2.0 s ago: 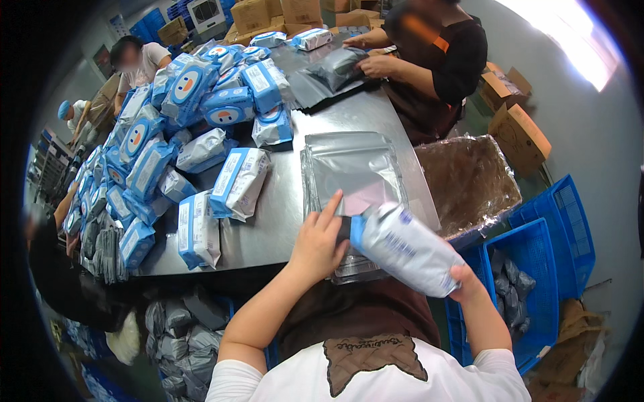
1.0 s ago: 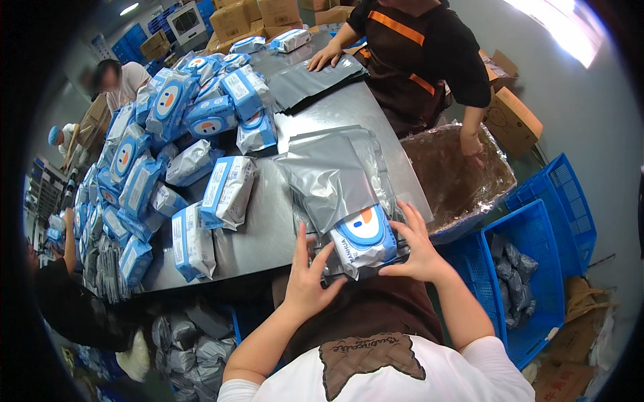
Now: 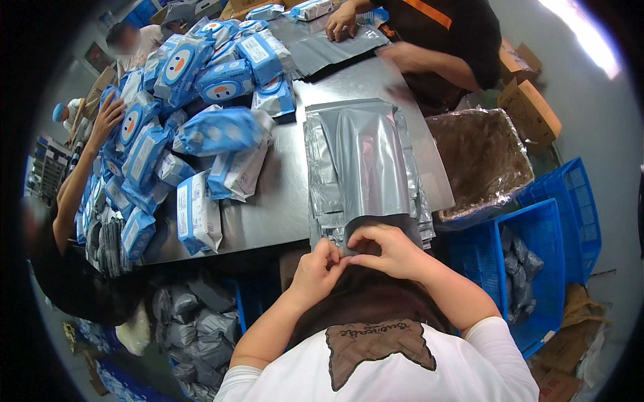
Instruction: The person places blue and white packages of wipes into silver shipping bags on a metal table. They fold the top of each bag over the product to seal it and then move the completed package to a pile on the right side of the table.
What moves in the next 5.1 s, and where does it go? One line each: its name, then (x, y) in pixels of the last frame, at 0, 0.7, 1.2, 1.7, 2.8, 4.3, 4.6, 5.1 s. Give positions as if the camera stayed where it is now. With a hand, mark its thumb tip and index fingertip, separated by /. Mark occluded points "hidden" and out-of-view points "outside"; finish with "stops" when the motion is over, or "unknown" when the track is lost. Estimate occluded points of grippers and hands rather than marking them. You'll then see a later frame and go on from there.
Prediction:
silver shipping bag: (374, 176) (380, 182) (379, 191) (379, 179) (558, 234) hidden hidden hidden
blue and white wipes pack: hidden (298, 169) (298, 169) (298, 169) (302, 170) (413, 210) (386, 211) (383, 220)
silver shipping bag: hidden hidden hidden hidden (362, 159) (366, 143) (353, 153) (355, 164)
left hand: (347, 259)/(332, 256) (351, 267)/(334, 263) (325, 240)/(327, 215) (338, 220)/(329, 235) (295, 201)/(280, 144) (377, 230)/(378, 176) (352, 247)/(344, 206) (352, 250)/(345, 221)
right hand: (354, 258)/(355, 246) (370, 269)/(373, 262) (456, 173)/(453, 154) (422, 199)/(425, 210) (577, 238)/(575, 223) (412, 234)/(426, 194) (407, 247)/(411, 193) (394, 247)/(411, 226)

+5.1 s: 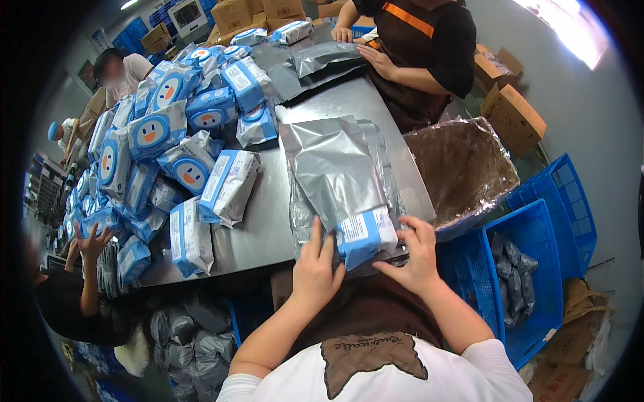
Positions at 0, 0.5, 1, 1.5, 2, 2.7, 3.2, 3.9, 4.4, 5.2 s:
blue and white wipes pack: (365, 233) (361, 248) hidden hidden hidden hidden hidden hidden hidden hidden
silver shipping bag: (337, 181) (357, 189) (353, 196) (358, 204) (350, 199) (348, 171) (531, 273) hidden hidden hidden
blue and white wipes pack: (230, 187) (230, 187) (230, 187) (230, 187) (230, 187) (230, 187) (235, 173) (405, 197) (375, 226) (371, 235)
silver shipping bag: hidden hidden hidden hidden hidden hidden (339, 181) (337, 163) (328, 163) (357, 184)
left hand: (339, 265)/(330, 236) (338, 262)/(331, 247) (334, 276)/(316, 267) (319, 285)/(307, 283) (316, 255)/(321, 252) (303, 204)/(294, 196) (230, 191)/(218, 173) (317, 219)/(313, 205) (349, 237)/(345, 190) (337, 257)/(334, 234)
right hand: (379, 259)/(394, 237) (377, 264)/(390, 254) (343, 272)/(340, 256) (491, 160)/(491, 166) (395, 249)/(393, 248) (347, 197)/(340, 160) (511, 234)/(529, 214) (424, 219)/(409, 171) (375, 254)/(368, 209) (387, 243)/(402, 234)

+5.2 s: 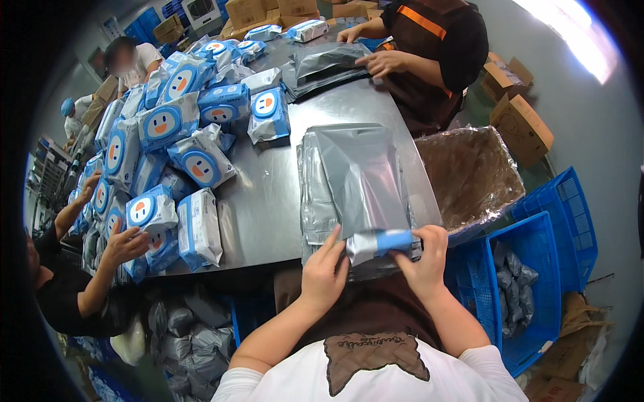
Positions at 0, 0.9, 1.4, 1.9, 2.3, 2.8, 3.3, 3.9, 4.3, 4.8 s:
silver shipping bag: (367, 191) (358, 202) (358, 208) (355, 189) (416, 188) hidden hidden hidden hidden hidden
blue and white wipes pack: (151, 211) (151, 211) (151, 211) (151, 211) (151, 211) (164, 206) (380, 181) (388, 227) (367, 223) (366, 252)
silver shipping bag: hidden hidden hidden hidden (346, 188) (346, 188) (346, 188) (351, 160) (338, 168) (356, 185)
left hand: (344, 262)/(342, 240) (324, 282)/(309, 282) (322, 247)/(334, 231) (324, 208)/(317, 217) (282, 204)/(270, 195) (155, 232)/(148, 193) (329, 218)/(336, 203) (353, 231)/(352, 177) (341, 265)/(334, 216) (336, 273)/(333, 243)
right hand: (394, 251)/(409, 243) (469, 277)/(460, 277) (399, 247)/(393, 236) (382, 202)/(390, 207) (433, 187)/(421, 153) (492, 234)/(503, 218) (375, 230)/(377, 180) (385, 263)/(391, 221) (389, 264)/(394, 207) (383, 266)/(404, 258)

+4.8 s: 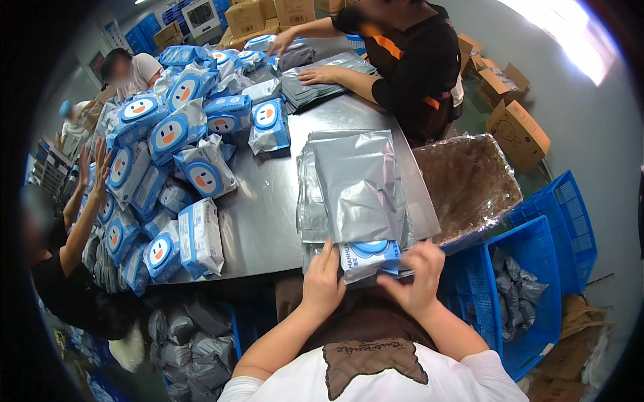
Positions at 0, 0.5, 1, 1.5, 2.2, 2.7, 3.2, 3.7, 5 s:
silver shipping bag: (357, 191) (354, 199) (350, 206) (353, 210) (354, 204) (544, 285) hidden hidden hidden
blue and white wipes pack: hidden hidden hidden (292, 156) (292, 156) (295, 154) (373, 193) (428, 204) (368, 251)
silver shipping bag: hidden hidden hidden hidden hidden (348, 177) (348, 177) (348, 180) (358, 196)
left hand: (338, 277)/(335, 248) (336, 272)/(319, 265) (328, 286)/(309, 284) (323, 252)/(332, 245) (333, 239)/(321, 231) (292, 183)/(271, 146) (344, 212)/(355, 156) (341, 244)/(337, 228) (337, 273)/(337, 251)
right hand: (385, 269)/(405, 262) (342, 273)/(341, 258) (476, 247)/(471, 251) (400, 243)/(392, 244) (339, 245)/(340, 198) (536, 270)/(558, 258) (389, 243)/(375, 194) (462, 231)/(445, 194) (388, 262)/(401, 255)

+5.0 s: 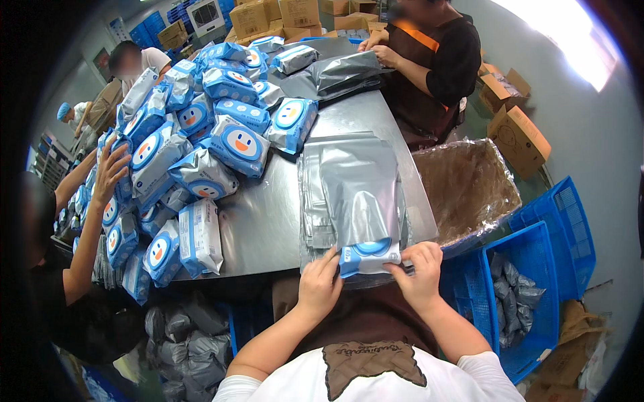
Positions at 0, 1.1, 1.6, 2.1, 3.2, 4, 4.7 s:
silver shipping bag: (360, 201) (363, 202) (361, 199) (359, 186) hidden hidden hidden
blue and white wipes pack: hidden hidden (150, 225) (150, 225) (147, 225) (340, 196) (349, 180)
left hand: (337, 277)/(338, 256) (337, 267)/(327, 261) (316, 237)/(314, 218) (326, 197)/(325, 215) (145, 244)/(135, 214) (186, 294)/(170, 301) (272, 283)/(269, 280)
right hand: (389, 267)/(402, 260) (374, 333)/(375, 326) (422, 207)/(414, 194) (391, 195)/(393, 209) (474, 239)/(481, 217) (386, 215)/(384, 175) (396, 192)/(395, 167)

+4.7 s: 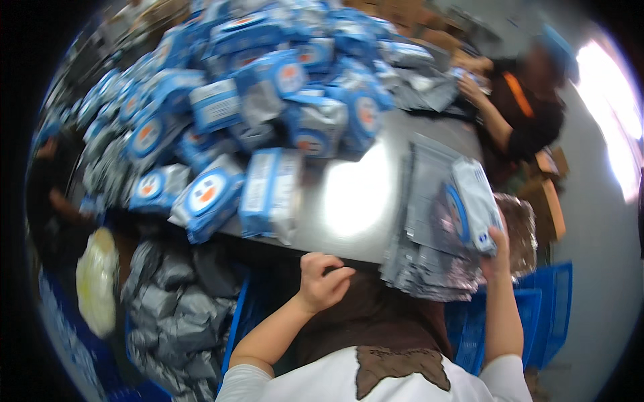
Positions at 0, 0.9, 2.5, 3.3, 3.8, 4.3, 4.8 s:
blue and white wipes pack: (473, 206) (511, 250) hidden hidden hidden hidden hidden
silver shipping bag: (433, 201) (432, 184) (445, 217) (439, 238) (441, 221) (437, 206) (533, 345)
left hand: (340, 271)/(346, 268) (420, 231)/(419, 214) (421, 277)/(423, 253) (392, 290)/(389, 281) (421, 252)/(420, 251) (422, 227)/(418, 219) (282, 213)/(249, 182)
right hand: (492, 230)/(487, 206) (512, 273)/(499, 250) (431, 271)/(435, 264) (509, 257)/(511, 249) (475, 264)/(475, 267) (442, 233)/(457, 199) (534, 315)/(551, 309)

